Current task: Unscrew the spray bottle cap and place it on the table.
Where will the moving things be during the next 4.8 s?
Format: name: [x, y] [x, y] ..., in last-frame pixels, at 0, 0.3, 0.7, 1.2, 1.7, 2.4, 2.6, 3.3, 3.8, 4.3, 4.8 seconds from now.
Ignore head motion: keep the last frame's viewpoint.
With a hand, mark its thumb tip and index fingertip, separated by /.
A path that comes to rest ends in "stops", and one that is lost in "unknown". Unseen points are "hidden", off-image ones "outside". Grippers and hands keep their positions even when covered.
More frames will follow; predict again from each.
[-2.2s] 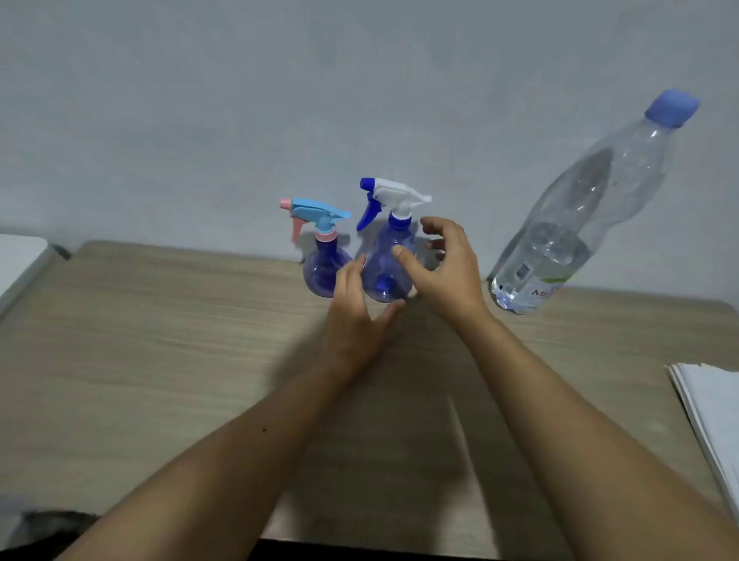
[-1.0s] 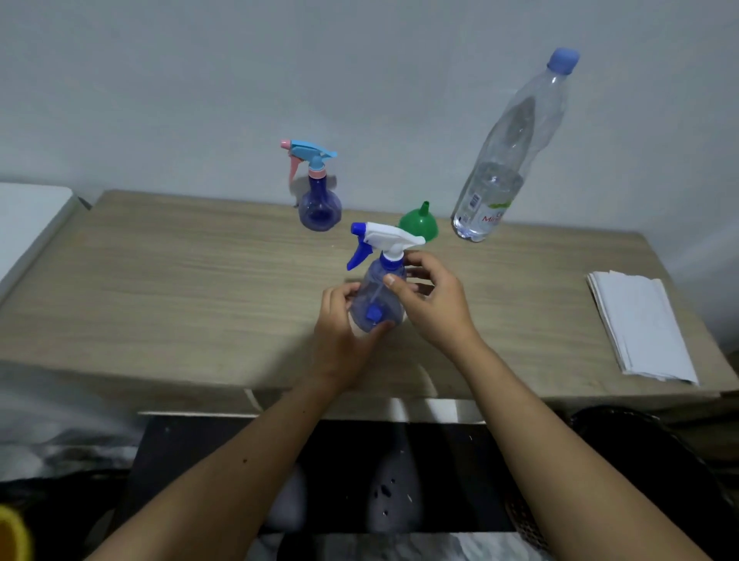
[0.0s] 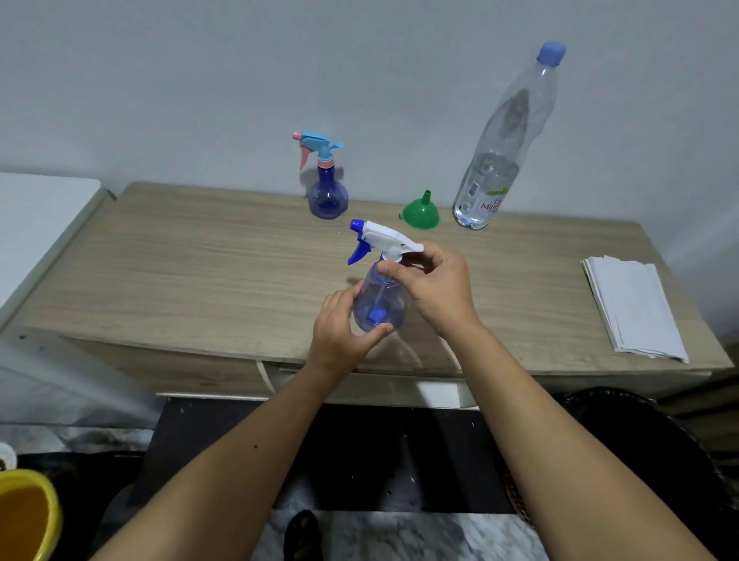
white and blue trigger spray cap with tube: [387, 241] [390, 243] [384, 244] [389, 239] [397, 249] [400, 253] [403, 250] [402, 250] [383, 246] [411, 199] [519, 132]
right hand: [381, 271]/[391, 257] [382, 275]/[387, 257] [380, 275]/[387, 258] [383, 264]/[396, 253] [390, 271]/[397, 254] [393, 275]/[405, 248] [401, 278]/[404, 246] [408, 279]/[403, 248] [394, 275]/[400, 248] [415, 238]/[422, 221] [507, 185]/[513, 179]

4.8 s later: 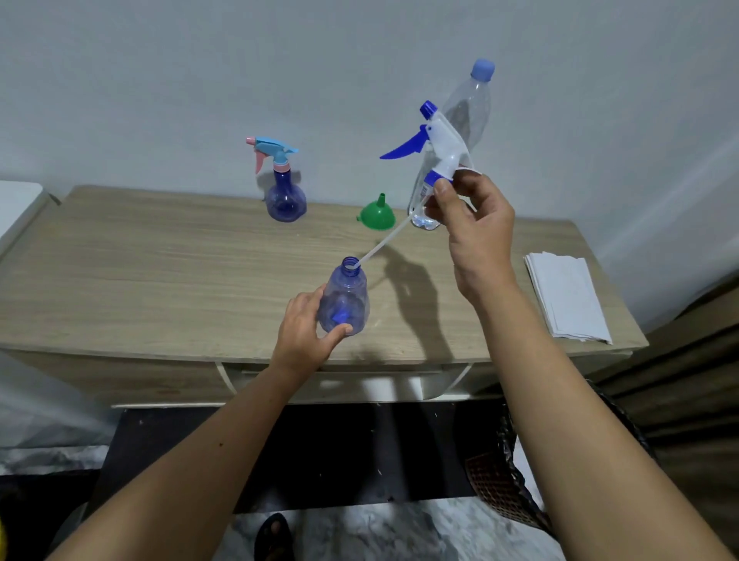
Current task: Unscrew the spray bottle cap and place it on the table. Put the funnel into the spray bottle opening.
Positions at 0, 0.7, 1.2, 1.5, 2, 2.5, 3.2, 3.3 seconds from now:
white and blue trigger spray cap with tube: [446, 142] [407, 266] [393, 292] [386, 297] stops
right hand: [441, 189]/[447, 183] [417, 290]/[419, 285] [401, 305]/[402, 308] [399, 307]/[399, 310] [393, 277]/[403, 270] [369, 229]/[397, 208] [368, 234]/[388, 214] [370, 238]/[389, 217]

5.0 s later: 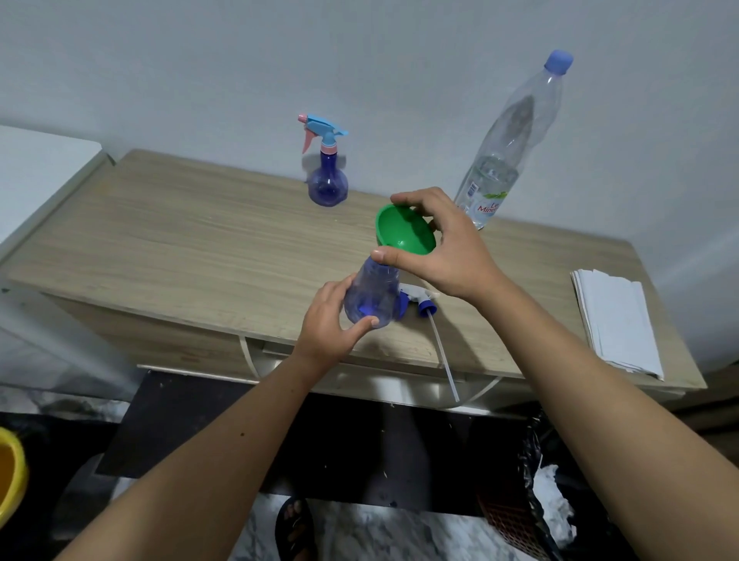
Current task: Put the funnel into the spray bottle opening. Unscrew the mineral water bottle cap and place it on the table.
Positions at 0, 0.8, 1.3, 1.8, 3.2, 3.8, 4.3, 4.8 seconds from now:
large clear mineral water bottle: [508, 150] [508, 150] [508, 150] [508, 150] [545, 199] [581, 295] [559, 287] [554, 278]
light blue bottle cap: [559, 62] [559, 62] [559, 62] [559, 62] [604, 117] [670, 219] [636, 204] [720, 194]
left hand: [376, 318]/[358, 277] [377, 323]/[351, 280] [385, 348]/[352, 308] [490, 321]/[459, 276] [525, 260]/[491, 230] [550, 363]/[507, 313] [539, 354]/[504, 303] [533, 343]/[500, 296]
right hand: [375, 253]/[392, 207] [366, 261]/[384, 206] [403, 267]/[427, 207] [518, 254]/[538, 213] [528, 215]/[556, 182] [561, 316]/[600, 273] [628, 253]/[670, 213] [647, 201]/[659, 192]

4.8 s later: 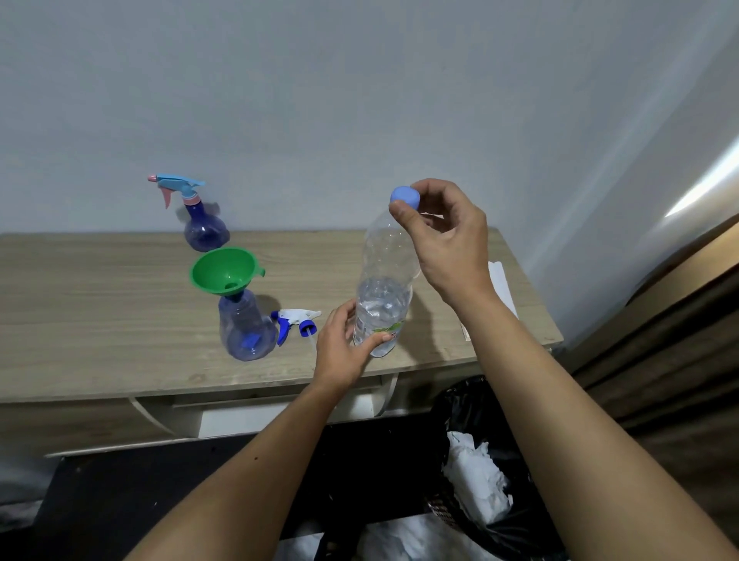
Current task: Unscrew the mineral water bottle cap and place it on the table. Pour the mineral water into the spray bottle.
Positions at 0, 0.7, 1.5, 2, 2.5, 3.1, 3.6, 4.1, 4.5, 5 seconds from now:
large clear mineral water bottle: [387, 278] [388, 272] [388, 274] [389, 272] [390, 268] [391, 263] [392, 267] [389, 267] [376, 269] [360, 266]
light blue bottle cap: [404, 198] [405, 190] [405, 191] [446, 166] [441, 314] [424, 347] stops
left hand: [390, 338]/[361, 302] [382, 335]/[357, 301] [379, 336]/[356, 298] [378, 336]/[354, 298] [385, 332]/[358, 298] [382, 334]/[356, 301] [379, 337]/[356, 299] [361, 337]/[337, 301] [265, 347]/[242, 340] [254, 342]/[228, 314]
right hand: [397, 206]/[410, 197] [393, 198]/[404, 191] [392, 204]/[414, 188] [443, 183]/[451, 159] [438, 326]/[445, 310] [413, 360]/[429, 344] [411, 309]/[434, 277] [365, 283]/[398, 252] [353, 281]/[389, 252] [342, 280]/[376, 251]

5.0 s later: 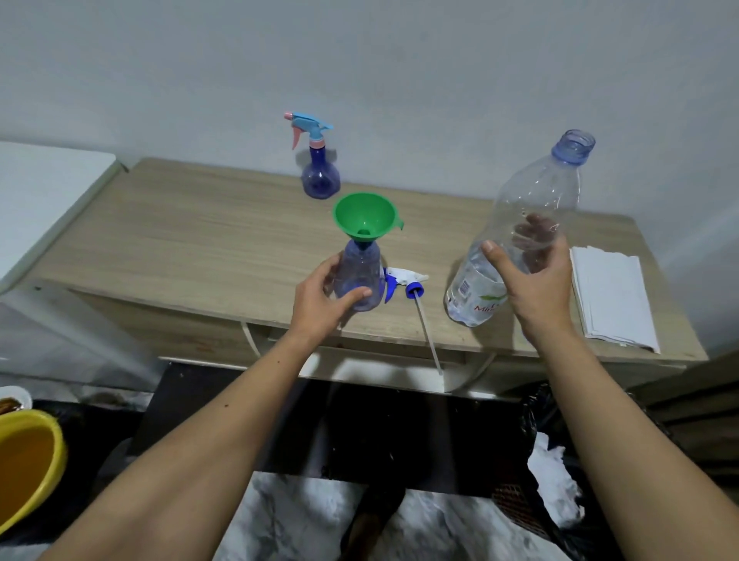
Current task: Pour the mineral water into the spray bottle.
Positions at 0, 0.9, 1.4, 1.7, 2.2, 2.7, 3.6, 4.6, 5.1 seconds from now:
large clear mineral water bottle: [516, 231] [478, 255] [486, 273] [496, 265] [500, 254] [502, 250] [502, 249] [498, 225] [510, 217]
right hand: [484, 245]/[524, 218] [452, 248]/[479, 206] [450, 267]/[470, 217] [459, 264]/[477, 207] [460, 260]/[474, 195] [457, 261]/[471, 195] [460, 261]/[473, 195] [470, 233]/[515, 179] [487, 223]/[535, 189]

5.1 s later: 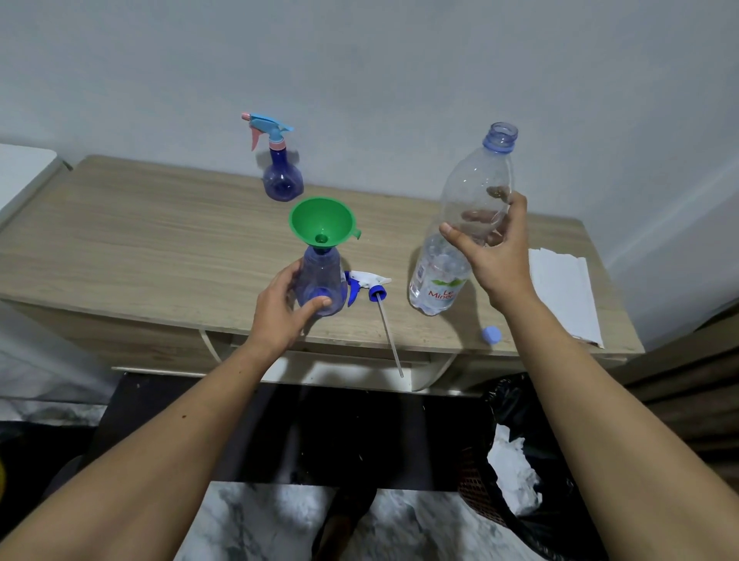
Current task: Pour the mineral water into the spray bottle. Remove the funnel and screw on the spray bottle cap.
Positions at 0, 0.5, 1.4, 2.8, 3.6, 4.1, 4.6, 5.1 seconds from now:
white and blue trigger spray cap with tube: [369, 280] [369, 280] [369, 280] [369, 280] [369, 280] [366, 283] [371, 272] [370, 202]
green funnel: [322, 223] [322, 223] [322, 223] [360, 229] [356, 244] stops
right hand: [441, 229]/[487, 196] [444, 237]/[491, 197] [376, 260]/[401, 235] [369, 243]/[373, 242] [363, 264]/[375, 251] [363, 294]/[380, 280] [364, 290]/[373, 265] [355, 221]/[374, 194]

